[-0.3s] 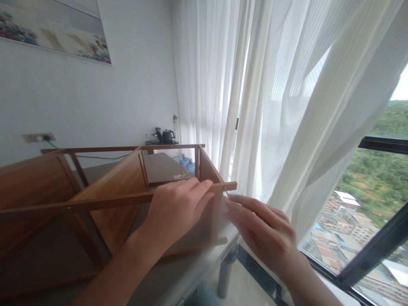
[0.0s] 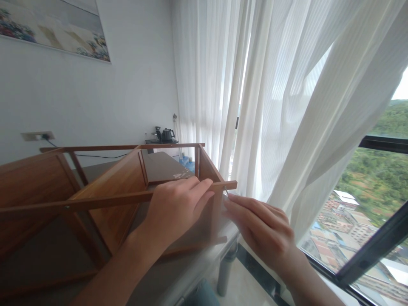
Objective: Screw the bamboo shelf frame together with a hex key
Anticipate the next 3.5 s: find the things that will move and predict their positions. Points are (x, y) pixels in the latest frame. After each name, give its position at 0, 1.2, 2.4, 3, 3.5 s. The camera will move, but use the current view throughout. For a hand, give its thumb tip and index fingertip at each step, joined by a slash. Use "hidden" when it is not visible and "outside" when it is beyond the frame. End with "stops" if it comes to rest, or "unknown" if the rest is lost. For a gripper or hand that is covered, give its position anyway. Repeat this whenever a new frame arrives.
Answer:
small metal hex key: (228, 194) (229, 195) hidden (225, 256) (219, 255)
left hand: (210, 191)/(209, 184) (210, 191)/(209, 184) (207, 247)/(204, 243) (207, 246)/(202, 248) (207, 246)/(203, 249)
right hand: (234, 214)/(228, 208) (234, 213)/(228, 205) (240, 267)/(233, 263) (232, 271)/(225, 267) (225, 268)/(220, 277)

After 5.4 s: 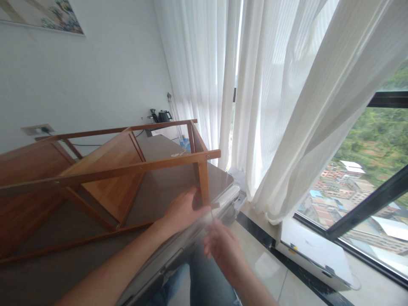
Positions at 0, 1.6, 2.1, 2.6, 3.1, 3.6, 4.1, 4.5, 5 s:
left hand: (207, 206)/(202, 196) (215, 190)/(209, 182) (214, 189)/(208, 184) (215, 189)/(207, 185) (215, 189)/(208, 184) (215, 189)/(208, 184) (215, 189)/(208, 184) (213, 191)/(208, 186) (212, 193)/(209, 187)

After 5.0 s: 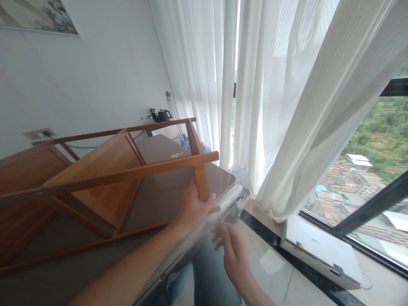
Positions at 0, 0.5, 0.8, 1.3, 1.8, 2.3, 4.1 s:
bamboo shelf frame: (109, 178) (108, 177) (102, 189) (88, 200) (76, 207) (69, 209) (80, 209)
left hand: (213, 195)/(210, 189) (207, 212)/(204, 219) (189, 231)/(188, 234) (144, 269)/(145, 267) (153, 300)/(123, 287) (152, 290)/(132, 290) outside
right hand: (224, 225)/(216, 229) (229, 205)/(233, 218) (212, 199)/(206, 209) (174, 210)/(172, 193) (133, 202)/(124, 162) (126, 195)/(140, 176) (153, 271)/(155, 285)

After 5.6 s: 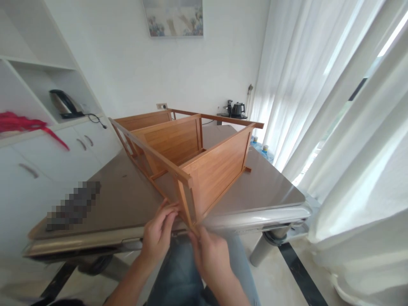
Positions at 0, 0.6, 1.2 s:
bamboo shelf frame: (180, 156) (174, 146) (180, 113)
left hand: (174, 215)/(179, 211) (169, 202)/(176, 199) (185, 142)/(185, 153)
right hand: (194, 233)/(195, 234) (187, 221)/(185, 229) (202, 184)/(207, 185)

